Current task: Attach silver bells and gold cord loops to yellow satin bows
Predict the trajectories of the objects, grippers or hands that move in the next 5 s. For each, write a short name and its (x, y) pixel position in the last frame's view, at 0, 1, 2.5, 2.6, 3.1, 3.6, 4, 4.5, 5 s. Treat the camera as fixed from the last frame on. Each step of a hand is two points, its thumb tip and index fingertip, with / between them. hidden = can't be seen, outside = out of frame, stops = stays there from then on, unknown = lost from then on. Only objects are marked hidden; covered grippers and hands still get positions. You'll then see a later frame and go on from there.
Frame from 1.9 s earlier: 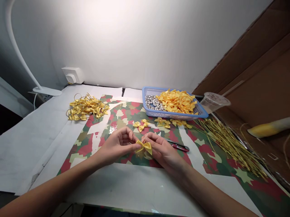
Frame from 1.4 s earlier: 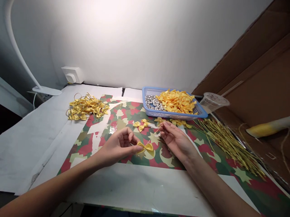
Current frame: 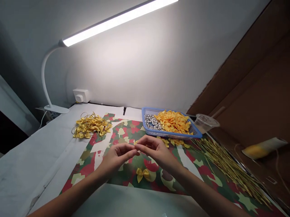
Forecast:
yellow satin bow: (143, 175) (143, 175) (143, 175) (143, 175) (143, 175) (139, 170) (145, 156) (141, 160) (135, 172)
sewing needle with yellow thread: (136, 148) (135, 148) (135, 149) (135, 149) (134, 146) (142, 138) (146, 135) (143, 141) (143, 141)
left hand: (138, 151)/(139, 152) (137, 150)/(137, 154) (137, 150)/(136, 156) (137, 150)/(136, 156) (136, 150)/(136, 155) (137, 161)/(134, 158) (140, 165)/(137, 162) (140, 161)/(135, 160) (136, 162)/(145, 164)
right hand: (134, 147)/(136, 150) (143, 123)/(143, 122) (137, 146)/(136, 145) (138, 147)/(136, 146) (136, 146)/(135, 147) (141, 139)/(143, 139) (148, 135)/(148, 136) (144, 140)/(144, 142) (145, 139)/(144, 142)

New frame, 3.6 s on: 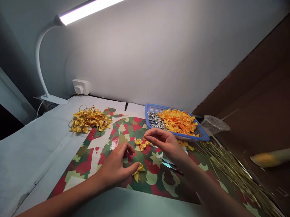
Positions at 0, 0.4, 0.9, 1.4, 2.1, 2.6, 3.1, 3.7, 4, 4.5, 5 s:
yellow satin bow: (138, 171) (146, 155) (141, 160) (134, 173) (138, 162) (140, 158) (144, 171) (148, 191) (148, 200) (148, 204) (148, 205)
small silver bell: hidden hidden hidden hidden hidden hidden (145, 166) (149, 181) (150, 189) hidden hidden
sewing needle with yellow thread: (145, 137) (150, 135) (148, 141) (147, 141) (157, 129) (161, 131) (158, 160) (156, 182) (152, 187) stops
left hand: (138, 162)/(134, 157) (141, 166)/(137, 162) (141, 162)/(136, 160) (137, 163)/(146, 166) (144, 161)/(140, 163) (142, 154)/(137, 157) (141, 168)/(136, 171) (146, 187)/(139, 192) (144, 193)/(140, 194) (143, 194)/(140, 197) (145, 195)/(140, 199)
right hand: (145, 138)/(145, 138) (152, 134)/(152, 135) (149, 141)/(148, 142) (149, 140)/(148, 142) (160, 127)/(159, 128) (168, 121)/(167, 120) (158, 154)/(156, 150) (164, 181)/(159, 190) (158, 183)/(157, 194) (159, 187)/(159, 202) (153, 182)/(162, 200)

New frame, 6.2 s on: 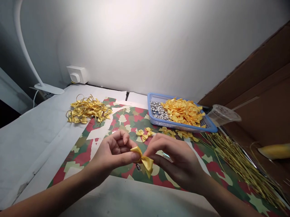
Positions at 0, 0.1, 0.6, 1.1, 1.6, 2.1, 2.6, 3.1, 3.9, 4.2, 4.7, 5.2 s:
yellow satin bow: (142, 160) (142, 160) (142, 160) (141, 159) (136, 144) (153, 183) (156, 184) stops
small silver bell: (138, 167) (139, 168) (138, 169) (138, 171) (146, 170) (151, 169) (157, 169) (158, 169) stops
left hand: (140, 155)/(123, 147) (139, 154)/(122, 147) (140, 156)/(121, 148) (141, 155)/(125, 150) (138, 142)/(125, 144) (147, 178)/(154, 188) (148, 187)/(155, 204) (150, 181)/(160, 196) (148, 177)/(155, 192) (147, 175)/(148, 184) (146, 174)/(143, 177) (150, 176)/(156, 180)
right hand: (148, 155)/(147, 161) (148, 155)/(146, 161) (149, 157)/(147, 161) (148, 158)/(150, 159) (146, 147)/(145, 151) (162, 158)/(164, 161) (167, 180)/(160, 184) (165, 179)/(160, 186) (165, 179)/(161, 194) (164, 179)/(161, 193) (162, 181)/(158, 189) (165, 178)/(161, 183)

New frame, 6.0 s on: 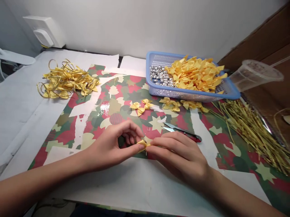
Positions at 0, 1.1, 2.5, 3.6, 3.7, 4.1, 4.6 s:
yellow satin bow: (144, 144) (143, 139) (135, 150) (141, 175) (141, 172) (143, 170) (145, 161)
small silver bell: (145, 140) (140, 136) hidden (144, 164) (144, 163) (141, 162) (140, 155)
sewing needle with yellow thread: (146, 149) (157, 178) (152, 151) (150, 162) (149, 163) (149, 166) (154, 166)
left hand: (143, 144)/(142, 140) (135, 139)/(136, 142) (136, 148)/(141, 150) (136, 163)/(151, 167) (136, 163)/(151, 167) (133, 163)/(142, 175) (142, 159)/(132, 167)
right hand: (155, 150)/(147, 150) (167, 188)/(171, 180) (159, 144)/(160, 150) (154, 180)/(147, 192) (156, 182)/(147, 191) (157, 175)/(153, 188) (155, 163)/(155, 173)

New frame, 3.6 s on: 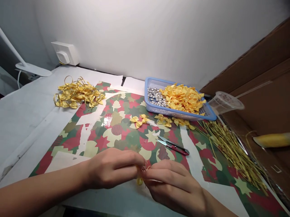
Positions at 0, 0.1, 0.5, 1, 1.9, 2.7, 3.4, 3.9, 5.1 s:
yellow satin bow: (140, 179) (140, 176) (142, 174) (144, 166) (137, 151) (140, 159) (139, 156) (142, 163) (135, 137)
small silver bell: (143, 169) (143, 169) (141, 167) (140, 161) (139, 154) hidden hidden hidden hidden
sewing needle with yellow thread: (148, 168) (147, 170) (147, 170) (151, 170) (159, 170) (168, 160) (168, 160) (170, 156) hidden
left hand: (136, 168)/(149, 172) (137, 168)/(148, 172) (134, 167)/(141, 179) (141, 164)/(133, 171) (140, 148)/(134, 146) (137, 156)/(140, 158) (134, 151)/(140, 157) (139, 161)/(149, 164) (130, 139)/(139, 145)
right hand: (151, 184)/(145, 193) (152, 187)/(145, 194) (153, 180)/(151, 187) (152, 169)/(152, 175) (165, 163)/(173, 164) (177, 149)/(177, 153) (179, 147)/(176, 152) (181, 144)/(177, 149) (158, 147)/(160, 149)

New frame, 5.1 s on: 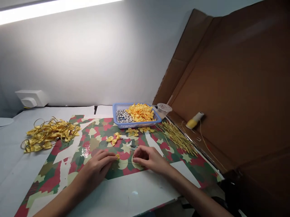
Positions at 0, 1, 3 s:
yellow satin bow: (117, 157) (109, 152) (109, 152)
left hand: (110, 159)/(118, 161) outside unknown
right hand: (133, 158)/(136, 159) (163, 142)/(165, 140) unknown

